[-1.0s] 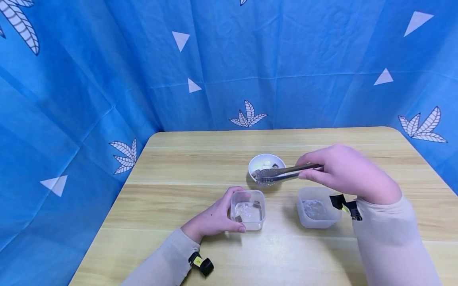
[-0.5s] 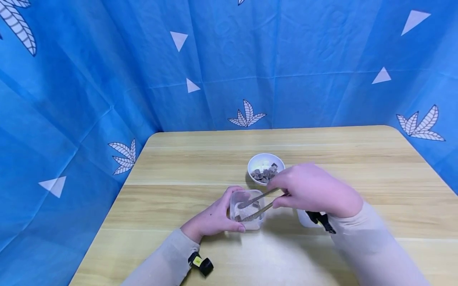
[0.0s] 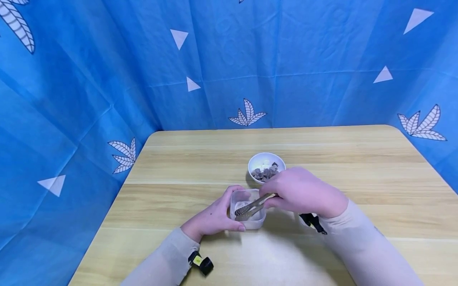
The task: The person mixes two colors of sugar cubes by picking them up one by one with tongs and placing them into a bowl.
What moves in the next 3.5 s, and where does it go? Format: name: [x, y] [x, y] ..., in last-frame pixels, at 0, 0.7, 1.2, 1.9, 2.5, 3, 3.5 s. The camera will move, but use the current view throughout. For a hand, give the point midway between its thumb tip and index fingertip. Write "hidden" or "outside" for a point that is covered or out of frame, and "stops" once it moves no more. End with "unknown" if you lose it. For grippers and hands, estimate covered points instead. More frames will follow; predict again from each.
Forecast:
metal tongs: [258, 204] [288, 161] [289, 159] [263, 202] [257, 201] [255, 202] [256, 193]
brown sugar cube: [239, 218] [266, 168] hidden hidden hidden hidden hidden
brown sugar cube: [256, 204] [256, 204] [256, 204] [256, 204] [256, 204] [250, 202] [244, 200]
right hand: [261, 205] [294, 162] [296, 160] [269, 205] [263, 204] [262, 200] [264, 194]

